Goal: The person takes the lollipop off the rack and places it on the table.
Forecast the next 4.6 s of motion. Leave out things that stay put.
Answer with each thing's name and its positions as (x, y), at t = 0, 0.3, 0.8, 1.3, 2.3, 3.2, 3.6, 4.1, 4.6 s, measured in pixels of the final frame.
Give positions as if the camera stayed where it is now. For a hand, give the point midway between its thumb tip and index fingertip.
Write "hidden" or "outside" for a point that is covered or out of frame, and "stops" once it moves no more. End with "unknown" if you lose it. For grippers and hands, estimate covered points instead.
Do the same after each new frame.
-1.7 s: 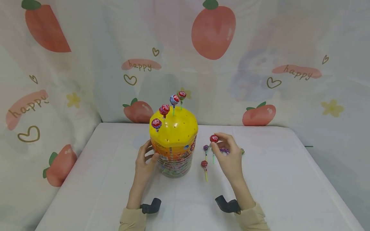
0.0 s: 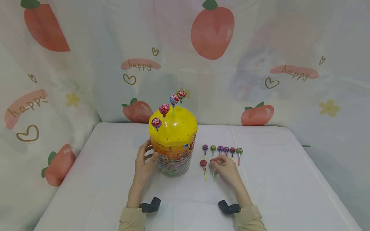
right hand: (219, 160) (218, 162) (218, 163) (220, 161) (222, 134) (206, 107) (197, 100) (188, 96) (186, 95)

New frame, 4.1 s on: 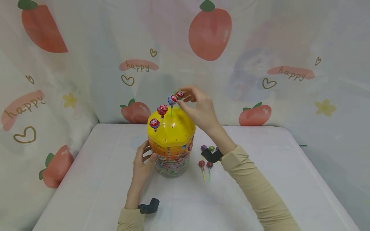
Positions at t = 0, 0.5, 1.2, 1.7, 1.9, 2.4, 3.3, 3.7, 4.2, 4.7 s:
green and red lollipop: (179, 95) (179, 95) (184, 92) (197, 101) (204, 108) (212, 127) (218, 148) (218, 150) (220, 159) (218, 163)
right hand: (186, 96) (185, 96) (189, 93) (202, 103) (208, 109) (218, 127) (223, 147) (224, 151) (225, 157) (223, 162)

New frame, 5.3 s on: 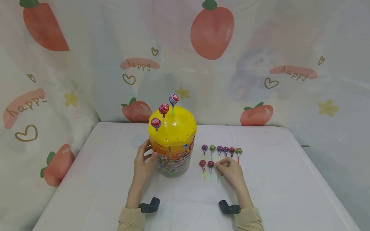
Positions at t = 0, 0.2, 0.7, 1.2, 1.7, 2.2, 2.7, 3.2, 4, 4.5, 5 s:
blue and red lollipop: (173, 99) (173, 99) (173, 99) (173, 99) (173, 99) (173, 99) (173, 99) (174, 98) (180, 93) (193, 102) (209, 118)
right hand: (224, 163) (225, 163) (229, 159) (226, 153) (213, 137) (202, 118) (189, 105) (180, 100) (185, 95) (197, 104) (212, 118)

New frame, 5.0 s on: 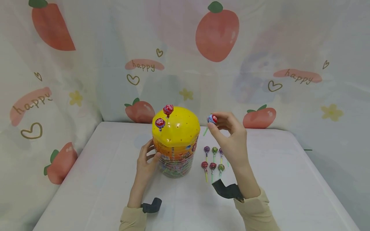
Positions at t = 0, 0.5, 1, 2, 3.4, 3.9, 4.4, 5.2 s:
blue and red lollipop: (212, 119) (220, 135) (226, 146) (228, 159) (229, 168) stops
right hand: (216, 120) (225, 136) (230, 146) (233, 158) (235, 168) (236, 167) (241, 161) (233, 152)

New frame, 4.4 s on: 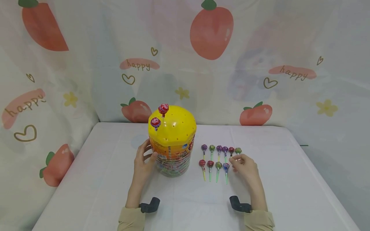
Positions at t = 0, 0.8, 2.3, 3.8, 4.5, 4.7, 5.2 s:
red lollipop with yellow stick: (164, 108) (164, 108) (164, 108) (182, 106) (208, 127) (214, 132) (221, 142)
right hand: (238, 159) (230, 150) (182, 113) (189, 107) (215, 126) (220, 131) (228, 141)

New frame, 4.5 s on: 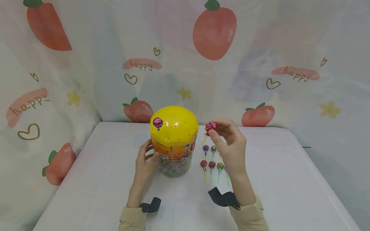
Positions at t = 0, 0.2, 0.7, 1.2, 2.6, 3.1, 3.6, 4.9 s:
red lollipop with yellow stick: (210, 127) (216, 132) (223, 143) (230, 145) (236, 164) (235, 167) stops
right hand: (217, 126) (222, 131) (230, 142) (237, 145) (242, 163) (242, 166) (242, 166) (238, 147)

